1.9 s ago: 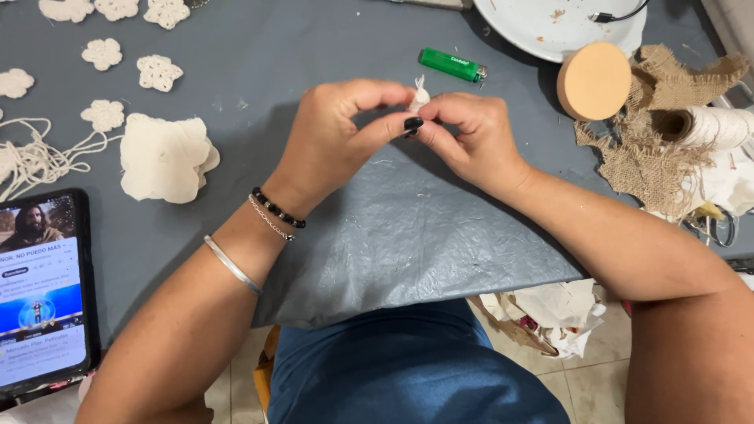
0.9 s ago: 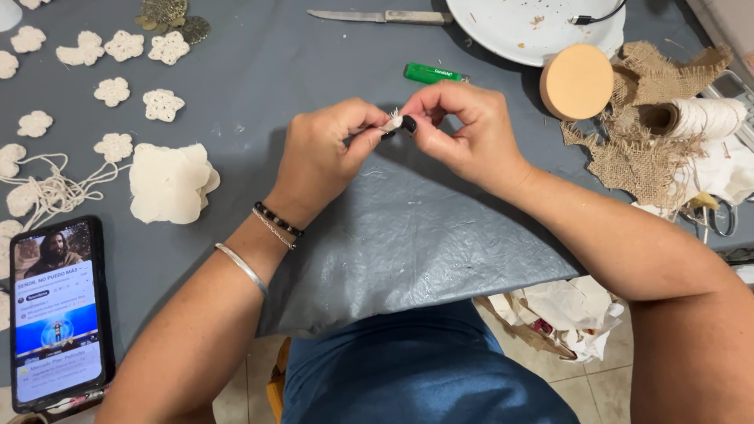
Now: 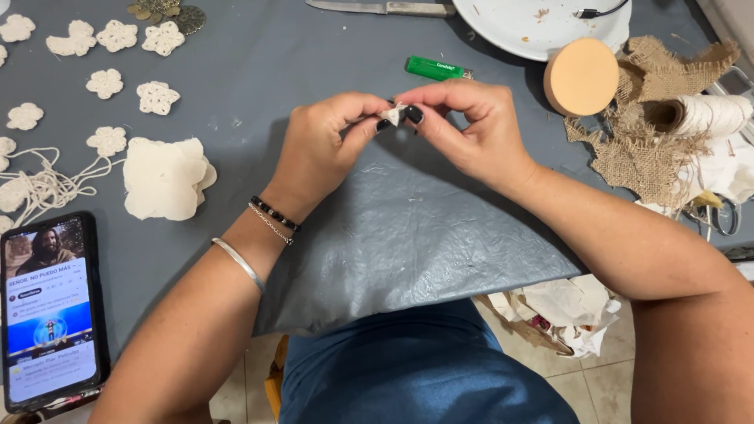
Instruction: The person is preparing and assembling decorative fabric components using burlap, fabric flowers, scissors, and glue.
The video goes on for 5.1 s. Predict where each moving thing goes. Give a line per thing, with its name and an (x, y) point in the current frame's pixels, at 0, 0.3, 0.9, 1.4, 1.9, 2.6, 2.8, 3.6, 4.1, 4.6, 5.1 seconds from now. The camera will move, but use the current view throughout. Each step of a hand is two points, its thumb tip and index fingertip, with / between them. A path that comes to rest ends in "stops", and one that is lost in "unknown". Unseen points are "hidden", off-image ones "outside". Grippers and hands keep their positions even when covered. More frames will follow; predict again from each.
left hand: (377, 120)/(389, 115) (373, 117)/(389, 112) (377, 122)/(392, 120) (371, 116)/(389, 113) (366, 113)/(388, 110) (372, 127)/(377, 128) (371, 124)/(377, 127) (379, 116)/(386, 116) (384, 124)/(385, 125) (378, 117)/(378, 116) (369, 117)/(368, 123)
right hand: (410, 110)/(400, 101) (409, 119)/(401, 110) (422, 116)/(410, 118) (413, 109)/(405, 107) (414, 118)/(399, 116) (421, 121)/(408, 124) (421, 125)/(407, 126) (407, 125)/(397, 123) (412, 124)/(409, 126) (416, 116)/(405, 117) (410, 129)/(400, 127)

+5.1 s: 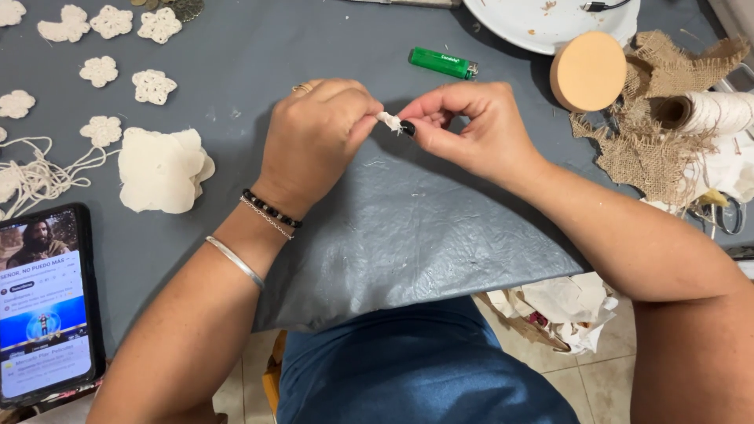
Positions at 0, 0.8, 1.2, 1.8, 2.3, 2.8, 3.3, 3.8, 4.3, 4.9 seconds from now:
small rolled white fabric piece: (390, 121) (387, 120) (379, 107) (387, 124) (397, 136) (392, 123) (412, 139) (423, 150) stops
metal scissors: (721, 210) (721, 210) (721, 210) (721, 210) (721, 210) (721, 210) (721, 210) (721, 210) (721, 210) outside
white cloth scrap: (727, 167) (727, 167) (727, 167) (727, 167) (727, 167) (727, 167) (727, 167) (745, 147) (739, 167) (739, 178)
left hand: (370, 109)/(370, 115) (359, 116)/(365, 124) (354, 113)/(355, 118) (359, 121)/(364, 127) (380, 132)/(383, 133) (384, 118)/(383, 118) (404, 141)/(395, 142) (411, 151)/(403, 151) (409, 151)/(403, 150) (402, 153)/(401, 152)
right hand: (413, 123)/(402, 120) (401, 125)/(401, 114) (400, 136)/(419, 128) (406, 123)/(400, 117) (427, 98)/(425, 102) outside (730, 195)/(732, 197) outside/(733, 154) (702, 201)/(738, 158) outside

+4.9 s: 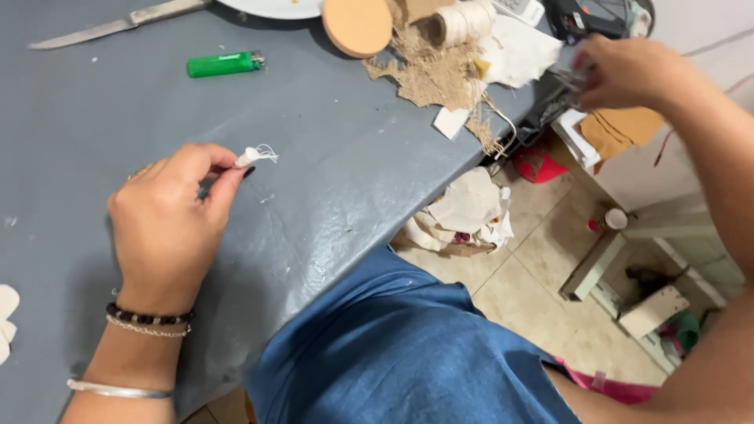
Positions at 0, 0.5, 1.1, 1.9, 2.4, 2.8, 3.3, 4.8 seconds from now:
small rolled white fabric piece: (247, 157) (231, 146) (248, 152) (259, 153) (259, 156) (257, 155) (267, 161) (248, 155)
metal scissors: (567, 80) (482, 115) (315, 186) (318, 176) (327, 176) (340, 167) (320, 178) (529, 35)
left hand: (231, 168)/(228, 168) (220, 162)/(206, 170) (242, 171)/(230, 170) (250, 175)/(239, 175) (249, 176)/(237, 175) (246, 173)/(235, 175) (254, 178)/(243, 177) (237, 164)/(236, 161)

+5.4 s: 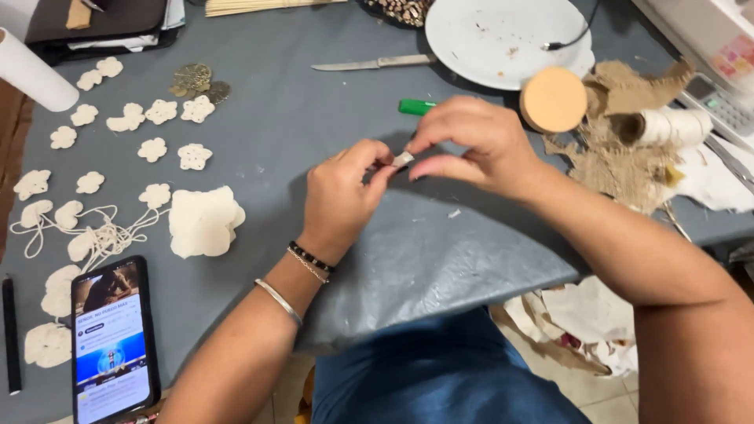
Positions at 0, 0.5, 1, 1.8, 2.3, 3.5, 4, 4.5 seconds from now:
small rolled white fabric piece: (403, 159) (406, 160) (402, 164) stops
left hand: (393, 169)/(388, 163) (407, 171)/(398, 162) (396, 168)/(397, 166) (401, 169)/(391, 174) (391, 179)/(385, 180) (397, 174)/(392, 178) (396, 171)/(391, 171) (392, 171)/(391, 171)
right hand: (410, 169)/(409, 151) (412, 164)/(419, 158) (406, 185)/(420, 172) (401, 182)/(407, 179) (400, 179)/(410, 176) (406, 173)/(410, 169) (407, 174)/(416, 161) (422, 161)/(417, 156)

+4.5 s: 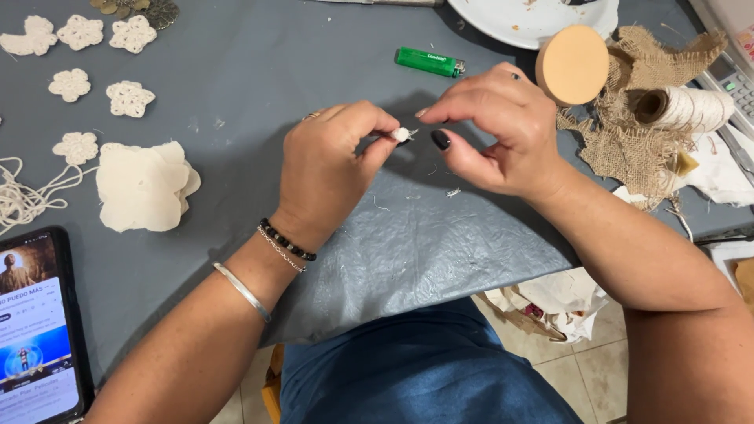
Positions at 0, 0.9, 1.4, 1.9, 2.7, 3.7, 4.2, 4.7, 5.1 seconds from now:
small rolled white fabric piece: (401, 134) (412, 150) (410, 148) (409, 147) (410, 152) (442, 152) (443, 146) (451, 159) (459, 173)
metal scissors: (736, 152) (736, 152) (736, 152) (736, 152) (736, 152) (734, 152) outside (626, 239) (511, 218)
left hand: (391, 136)/(390, 136) (404, 134)/(398, 145) (400, 132)/(397, 143) (391, 139)/(392, 147) (396, 132)/(391, 153) (441, 166)/(426, 157) (427, 153)/(426, 147) (440, 164)/(432, 161) (447, 180)/(439, 175)
right hand: (435, 127)/(427, 120) (419, 136)/(424, 143) (424, 134)/(421, 140) (424, 138)/(416, 141) (426, 141)/(418, 150) outside (749, 203)/outside (634, 276)/(600, 230) (519, 304)/(524, 278)

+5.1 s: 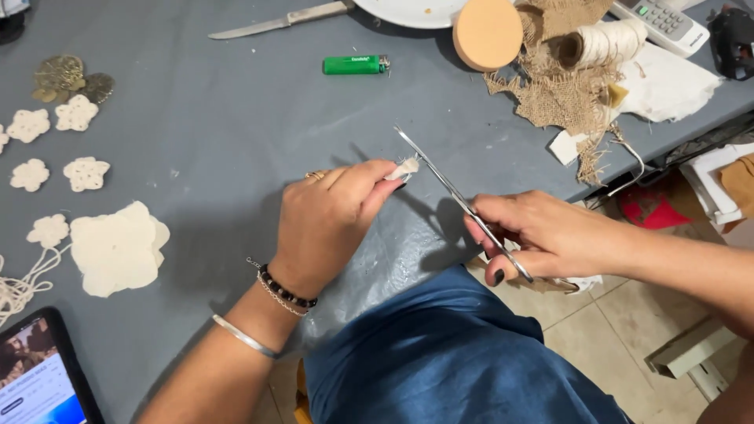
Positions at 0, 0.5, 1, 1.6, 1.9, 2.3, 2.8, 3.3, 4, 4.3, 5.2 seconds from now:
small rolled white fabric piece: (404, 168) (403, 166) (403, 166) (408, 172) (405, 171) (404, 170) (379, 154) (340, 131) (342, 136) (343, 135) (348, 137)
metal scissors: (457, 198) (455, 193) (486, 195) (462, 198) (473, 195) (707, 62) (667, 83) (667, 83) (667, 83) (667, 83) hidden
left hand: (395, 177)/(386, 176) (394, 177)/(384, 176) (390, 176)/(384, 172) (399, 182)/(389, 179) (396, 180)/(389, 174) (389, 169)/(390, 171) (358, 157)/(363, 150) (337, 146)/(335, 135) (337, 148)/(340, 136) stops
right hand: (485, 275)/(491, 249) (483, 267)/(495, 244) (504, 274)/(509, 247) (485, 269)/(499, 247) (492, 266)/(513, 247) (729, 117)/(727, 91) (546, 80)/(529, 82) (343, 135)/(346, 128) (348, 151)/(358, 138) (354, 138)/(358, 135) (352, 143)/(365, 129)

